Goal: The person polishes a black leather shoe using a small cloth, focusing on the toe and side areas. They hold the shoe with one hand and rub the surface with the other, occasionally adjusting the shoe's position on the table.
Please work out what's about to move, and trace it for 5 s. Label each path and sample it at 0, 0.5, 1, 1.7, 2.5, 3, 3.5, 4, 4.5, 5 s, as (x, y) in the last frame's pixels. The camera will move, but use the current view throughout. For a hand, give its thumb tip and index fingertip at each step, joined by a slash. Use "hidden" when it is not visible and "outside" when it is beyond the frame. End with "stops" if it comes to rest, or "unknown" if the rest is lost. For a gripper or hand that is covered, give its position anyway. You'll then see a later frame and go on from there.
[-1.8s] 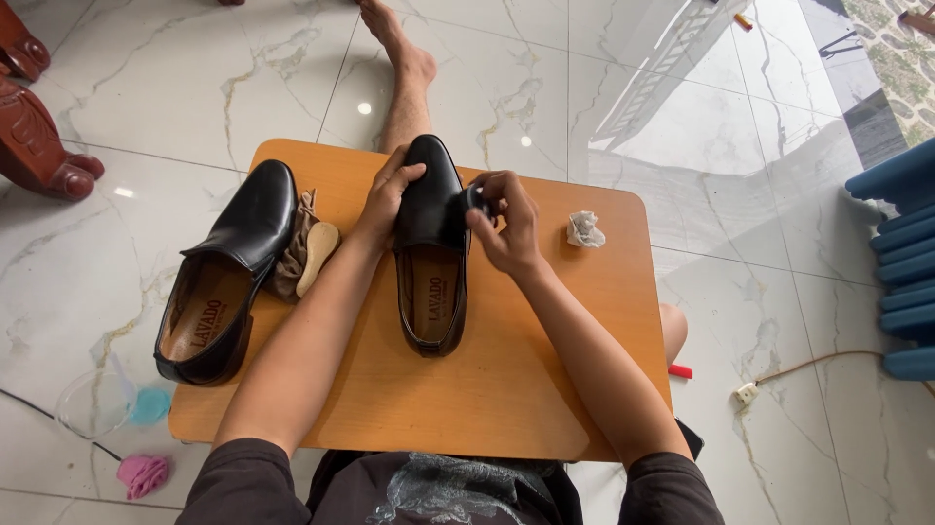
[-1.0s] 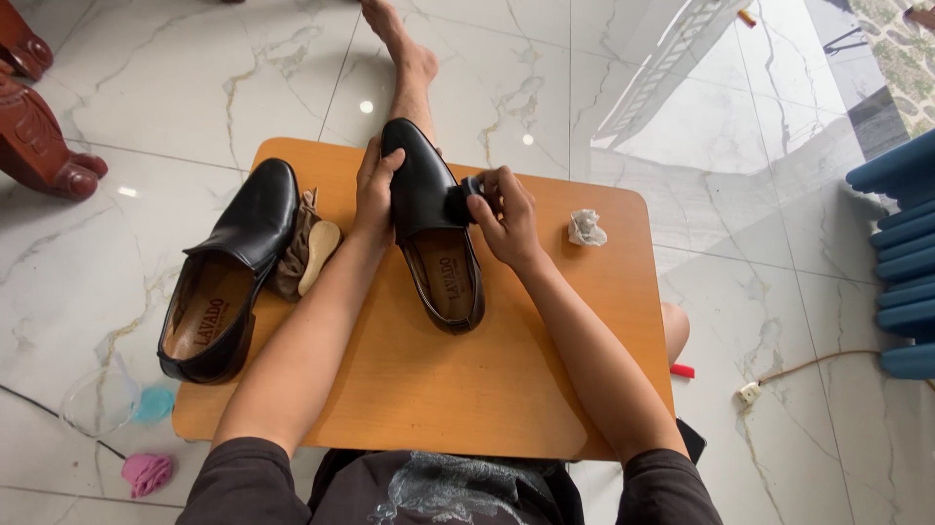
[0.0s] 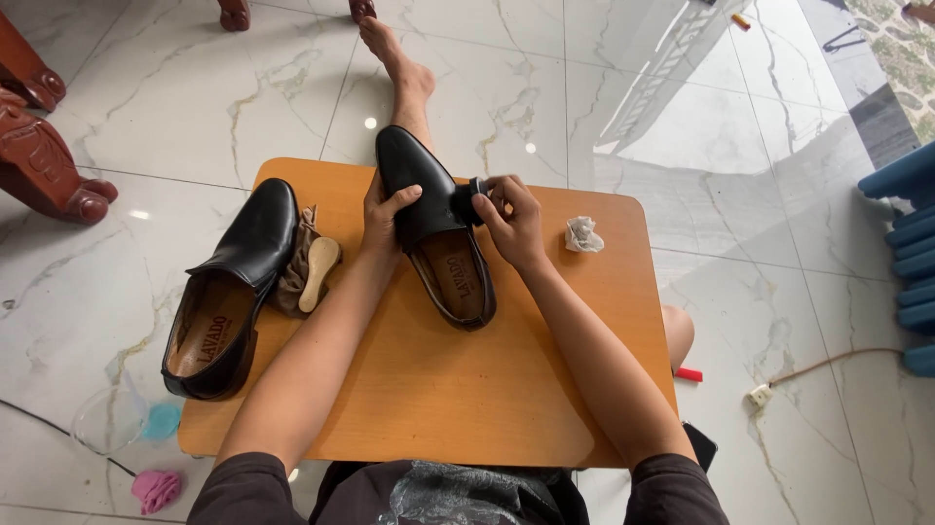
black leather loafer: (434, 227) (438, 232) (438, 259) (439, 276) (440, 282) (440, 283) (440, 283) (439, 285) (445, 284) (447, 285)
left hand: (419, 181)/(402, 160) (427, 186)/(406, 150) (439, 200)/(437, 166) (449, 205)/(454, 186) (445, 191)/(448, 187) (449, 197)/(449, 193) (444, 199)/(448, 192) (438, 198)/(443, 193) (445, 201)/(448, 198) (451, 198)/(450, 201)
right hand: (478, 194)/(500, 215) (483, 186)/(490, 207) (481, 193)/(503, 210) (488, 184)/(482, 174) (473, 196)/(473, 170) (478, 187)/(478, 174) (476, 191)/(475, 167) (460, 211)/(462, 166) (463, 204)/(469, 164) (472, 200)/(476, 164)

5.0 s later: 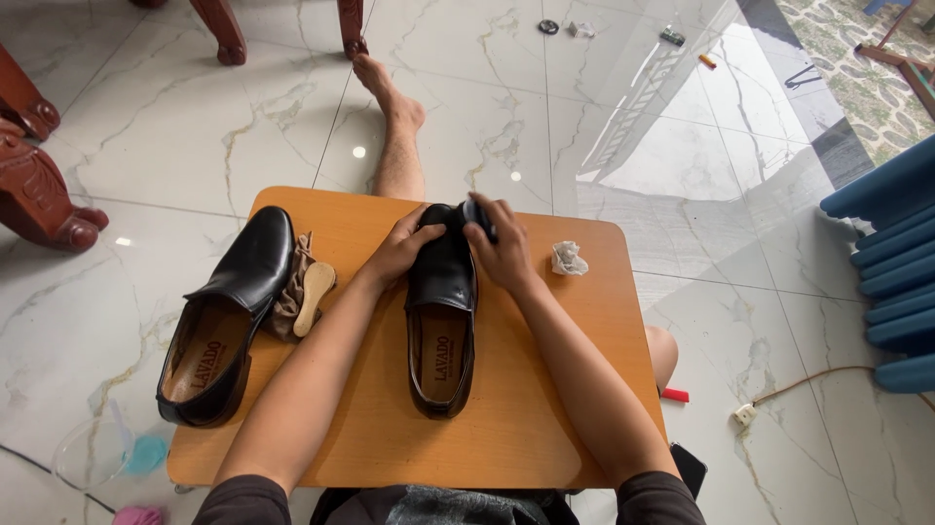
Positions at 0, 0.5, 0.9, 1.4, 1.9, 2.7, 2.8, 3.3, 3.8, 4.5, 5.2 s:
black leather loafer: (441, 306) (442, 303) (438, 306) (440, 311) (443, 311) (435, 325) (437, 325) (430, 331) stops
left hand: (446, 223)/(444, 226) (446, 224)/(445, 221) (452, 227)/(450, 224) (451, 232)/(449, 229) (458, 236)/(456, 230) (461, 253)/(470, 239) (461, 253)/(469, 238) (461, 263)/(469, 247) (466, 264)/(469, 252) stops
right hand: (465, 225)/(469, 192) (455, 227)/(461, 193) (484, 210)/(477, 196) (473, 217)/(476, 198) (472, 214)/(468, 188) (470, 230)/(472, 213) (477, 226)/(474, 210) (476, 231)/(460, 217) (488, 206)/(463, 207) (469, 228)/(460, 214) (472, 227)/(459, 219)

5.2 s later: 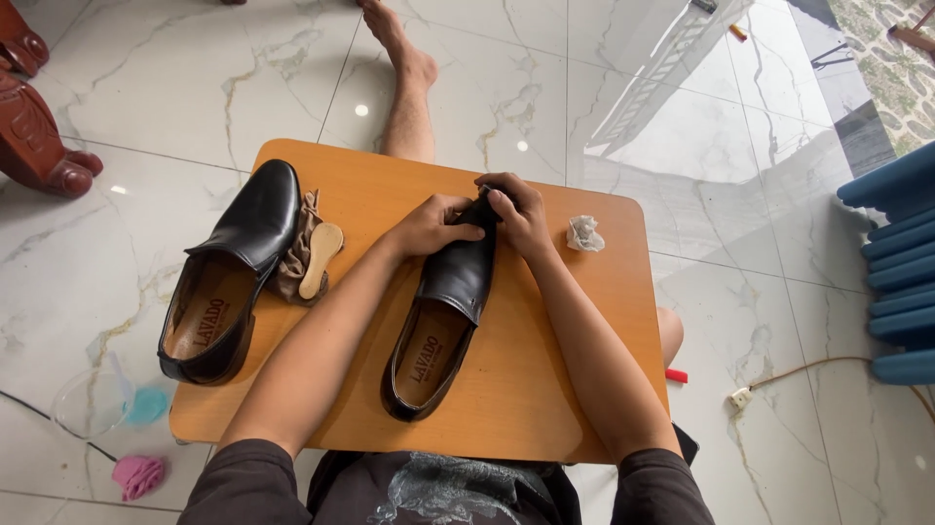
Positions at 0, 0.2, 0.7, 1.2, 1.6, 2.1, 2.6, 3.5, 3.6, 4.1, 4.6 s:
black leather loafer: (446, 303) (445, 298) (448, 301) (449, 299) (449, 300) (450, 301) (449, 303) (452, 297) (450, 299) (452, 293) (451, 279)
left hand: (482, 229)/(481, 225) (481, 224)/(477, 217) (481, 222)/(477, 216) (480, 221)/(478, 212) (480, 222)/(476, 217) (481, 220)/(475, 214) (481, 222)/(476, 216) (479, 215)/(472, 209) (476, 211)/(471, 204) (474, 208)/(473, 200) (462, 186)/(462, 182)
right hand: (492, 194)/(477, 185) (489, 209)/(467, 176) (502, 189)/(485, 175) (491, 199)/(474, 171) (494, 190)/(478, 174) (498, 225)/(461, 182) (501, 196)/(477, 173) (492, 188)/(482, 165) (476, 209)/(467, 167) (475, 199)/(483, 157) (462, 222)/(472, 171)

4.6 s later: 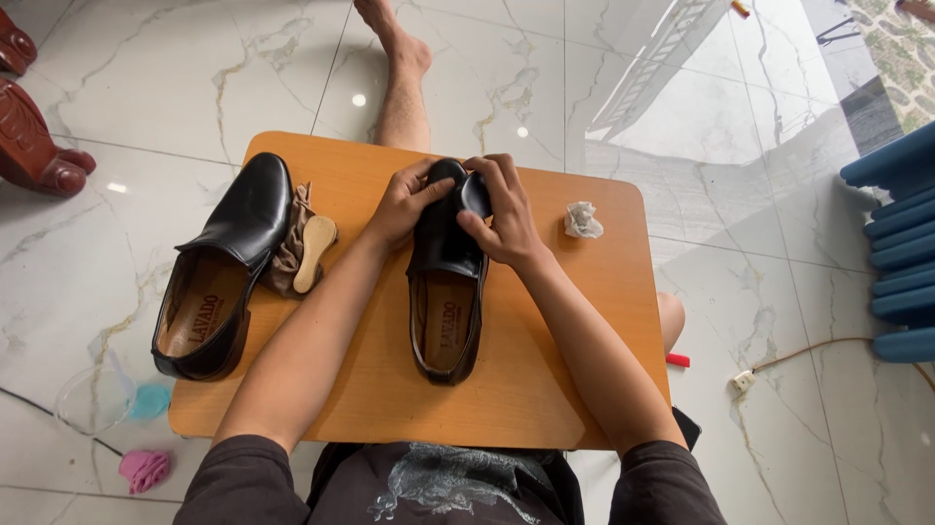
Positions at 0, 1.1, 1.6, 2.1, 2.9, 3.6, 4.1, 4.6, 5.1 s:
black leather loafer: (446, 271) (438, 257) (458, 264) (470, 275) (448, 206) (460, 221) (464, 228) stops
black shoe polishing sponge: (473, 198) (471, 204) (478, 194) (512, 178) (471, 206) (454, 225) (448, 242) (425, 280) (428, 302)
left hand: (454, 176)/(453, 172) (423, 158)/(432, 163) (454, 180)/(441, 144) (487, 276)/(490, 179) (426, 179)/(432, 141) (457, 189)/(462, 189) (452, 196)/(454, 203) (455, 208)/(463, 207) (451, 204)/(467, 202)
right hand: (453, 213)/(463, 160) (453, 230)/(457, 169) (460, 201)/(469, 170) (529, 166)/(501, 157) (444, 227)/(466, 164) (425, 249)/(449, 196) (421, 260)/(446, 210) (407, 303)/(423, 247) (410, 328)/(419, 275)

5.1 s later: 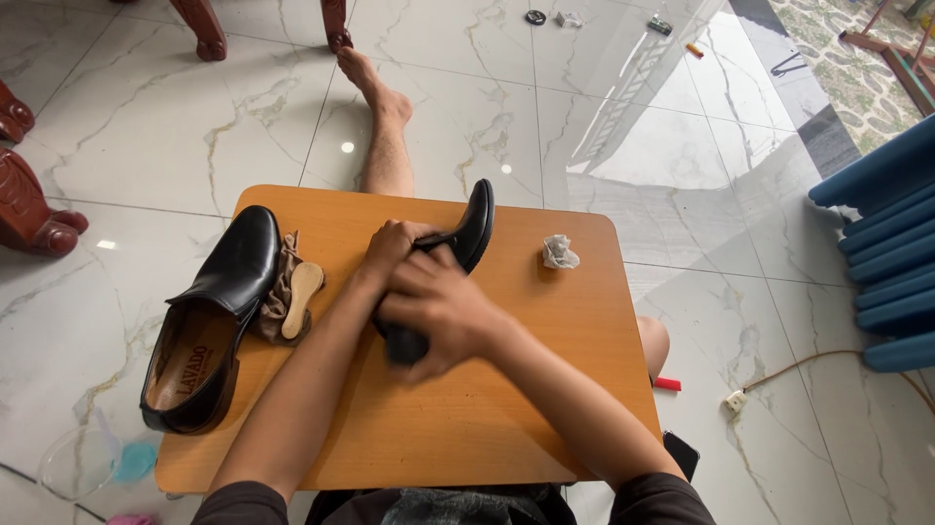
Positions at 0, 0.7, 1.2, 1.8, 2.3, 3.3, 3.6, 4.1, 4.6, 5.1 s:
black shoe polishing sponge: (405, 341) (399, 362) (388, 367) (413, 310) (404, 318) (380, 370) (444, 274) (408, 332) (408, 330) (415, 313)
right hand: (388, 368)/(395, 316) (388, 395)/(375, 331) (376, 391)/(371, 335) (396, 329)/(412, 275) (388, 338)/(404, 285) (366, 383)/(369, 339) (424, 289)/(453, 237) (389, 355)/(400, 301) (396, 352)/(399, 304) (384, 336)/(408, 290)

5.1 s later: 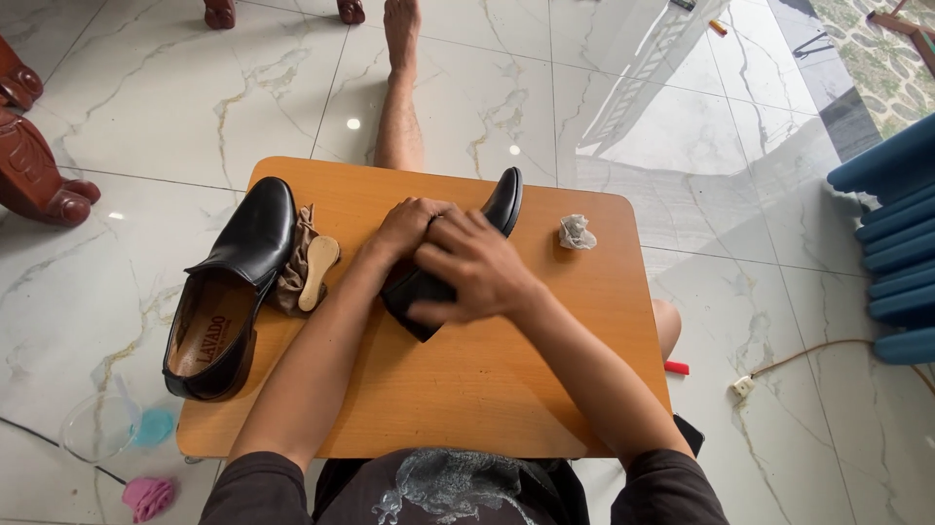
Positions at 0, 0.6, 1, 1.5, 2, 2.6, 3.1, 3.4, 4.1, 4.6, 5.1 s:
black leather loafer: (456, 257) (459, 258) (460, 254) (470, 272) (465, 288) (479, 286) (427, 310) (435, 327) (435, 331) (433, 339) (432, 343)
black shoe polishing sponge: (434, 286) (451, 259) (414, 308) (525, 264) (524, 259) (542, 253) (484, 273) (510, 247) (513, 247) (517, 257) (511, 255)
left hand: (448, 226)/(463, 222) (445, 227)/(455, 227) (451, 234)/(453, 226) (452, 251)/(451, 238) (442, 276)/(440, 263) (446, 264)/(453, 257) (465, 235)/(441, 243) (483, 257)/(474, 256) (484, 264)/(482, 230) (486, 278)/(496, 237) (485, 274)/(495, 234)
right hand: (403, 307)/(427, 263) (419, 267)/(447, 243) (392, 317)/(408, 285) (534, 253)/(531, 244) (543, 242)/(539, 236) (573, 210)/(553, 241) (476, 289)/(500, 270) (510, 241)/(531, 226) (519, 240)/(518, 204) (527, 235)/(509, 209) (514, 239)/(504, 224)

